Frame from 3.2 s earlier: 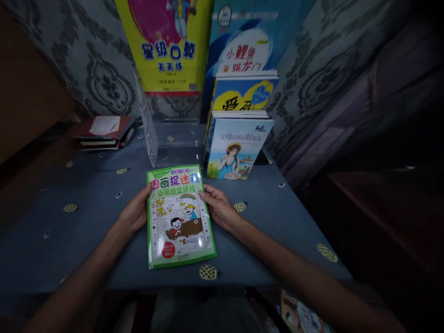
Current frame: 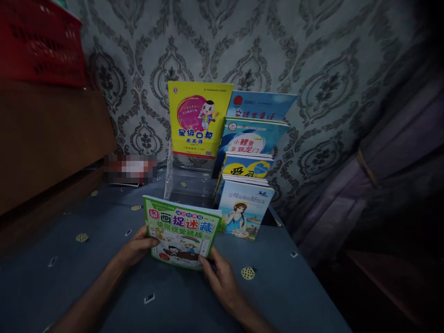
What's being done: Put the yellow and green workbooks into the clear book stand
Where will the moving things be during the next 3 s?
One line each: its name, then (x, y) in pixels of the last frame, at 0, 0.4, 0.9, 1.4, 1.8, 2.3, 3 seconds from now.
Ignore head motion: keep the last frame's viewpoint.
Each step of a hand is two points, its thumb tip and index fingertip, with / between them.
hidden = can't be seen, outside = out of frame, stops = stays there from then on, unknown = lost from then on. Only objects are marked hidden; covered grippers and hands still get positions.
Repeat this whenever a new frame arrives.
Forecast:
green picture workbook: (180, 234) (179, 233) (178, 235) (178, 235) (179, 230) (178, 234) (181, 211)
left hand: (157, 243)/(167, 231) (159, 243)/(167, 230) (161, 244)/(169, 232) (162, 245)/(169, 231) (164, 240)/(169, 227) (164, 241)/(168, 230) (164, 215)/(163, 209)
right hand: (199, 256)/(193, 254) (199, 256)/(192, 253) (199, 256)/(193, 252) (200, 256)/(195, 254) (200, 251)/(193, 243) (202, 249)/(199, 250) (201, 226)/(202, 230)

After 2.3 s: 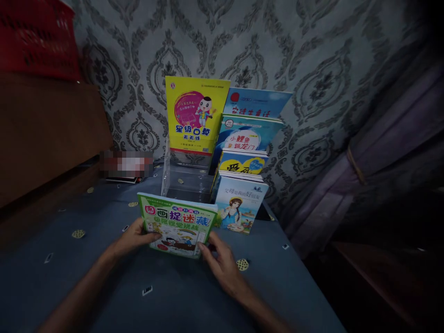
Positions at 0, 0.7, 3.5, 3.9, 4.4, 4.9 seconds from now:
green picture workbook: (176, 228) (178, 206) hidden (201, 207) (193, 161) (194, 122)
left hand: (161, 235)/(165, 225) (161, 210)/(160, 205) unknown
right hand: (199, 242)/(195, 243) (197, 220)/(199, 224) unknown

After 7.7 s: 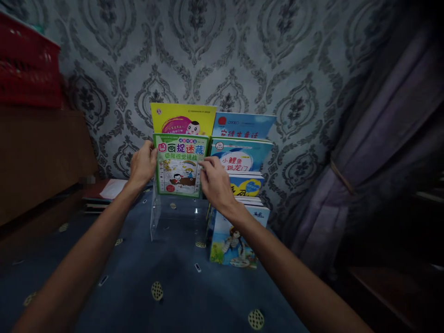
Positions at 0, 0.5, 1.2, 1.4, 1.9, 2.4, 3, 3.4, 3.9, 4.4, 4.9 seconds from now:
left hand: (155, 150)/(157, 151) (154, 155)/(157, 156) (158, 158)/(159, 161) (158, 157)/(160, 160) (154, 160)/(157, 164) (154, 164)/(157, 165) (156, 164)/(157, 166) (157, 166)/(155, 161) (156, 167)/(156, 162) (156, 173)/(155, 168) (161, 172)/(159, 164)
right hand: (202, 169)/(194, 164) (196, 185)/(189, 179) (199, 181)/(194, 175) (200, 181)/(194, 177) (199, 183)/(193, 178) (198, 187)/(191, 182) (195, 186)/(189, 182) (192, 188)/(187, 182) (193, 189)/(187, 185) (194, 194)/(188, 191) (196, 195)/(189, 192)

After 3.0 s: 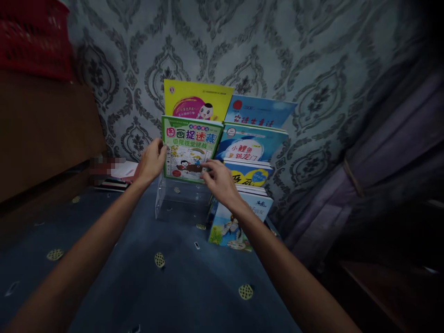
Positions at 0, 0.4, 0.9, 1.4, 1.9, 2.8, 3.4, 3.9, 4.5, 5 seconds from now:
green picture workbook: (189, 150) (189, 149) (188, 151) (187, 154) (186, 154) (189, 130) (191, 132) (187, 134) (189, 149) (189, 150)
left hand: (165, 147)/(166, 148) (166, 149)/(164, 143) (165, 150)/(165, 144) (164, 155)/(164, 150) (170, 154)/(169, 146) (169, 121)/(168, 119) (173, 121)/(171, 121) (169, 130)/(169, 127) (169, 144)/(168, 140) (166, 147)/(165, 143)
right hand: (203, 171)/(197, 166) (199, 173)/(195, 167) (200, 173)/(194, 170) (201, 179)/(195, 176) (203, 179)/(196, 177) (233, 155)/(225, 152) (212, 162)/(206, 158) (208, 168)/(203, 163) (198, 172)/(193, 166) (195, 173)/(190, 168)

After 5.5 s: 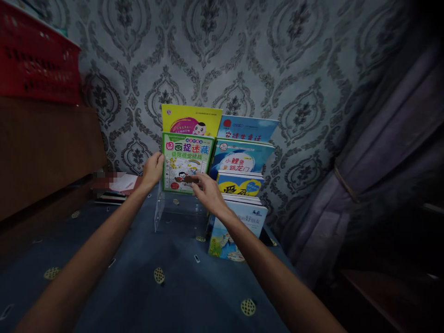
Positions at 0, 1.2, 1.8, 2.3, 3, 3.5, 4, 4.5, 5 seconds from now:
reddish-brown picture workbook: (119, 183) (119, 183) (119, 183) (119, 183) (120, 184) (120, 186) (118, 198) (107, 228) (124, 275)
left hand: (163, 156)/(162, 163) (162, 163)/(162, 161) (151, 213)/(151, 204) (133, 205)/(134, 199) (133, 194)/(128, 189) (128, 198)/(126, 195) (116, 217)/(121, 214) (103, 250)/(110, 247) (129, 324)/(138, 316)
right hand: (193, 183)/(187, 179) (192, 188)/(186, 180) (129, 325)/(115, 310) outside outside outside outside outside (142, 315)/(126, 313)

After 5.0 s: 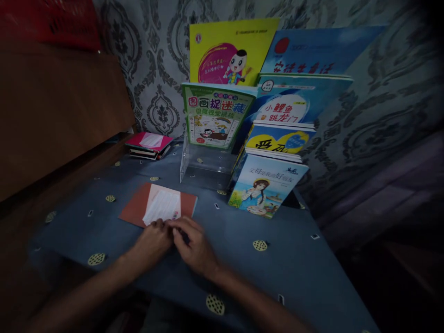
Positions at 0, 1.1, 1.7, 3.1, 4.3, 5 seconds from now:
reddish-brown picture workbook: (160, 206) (187, 234) (192, 240) (199, 245) (201, 249) (200, 245)
left hand: (165, 236)/(171, 233) (171, 211)/(174, 201) (174, 219)/(176, 207) (181, 234)/(177, 242) (186, 211)/(180, 215) (184, 229)/(185, 214)
right hand: (174, 230)/(164, 226) (204, 233)/(208, 214) (204, 237)/(208, 218) (226, 223)/(211, 237) (229, 214)/(228, 204) (222, 220)/(223, 215)

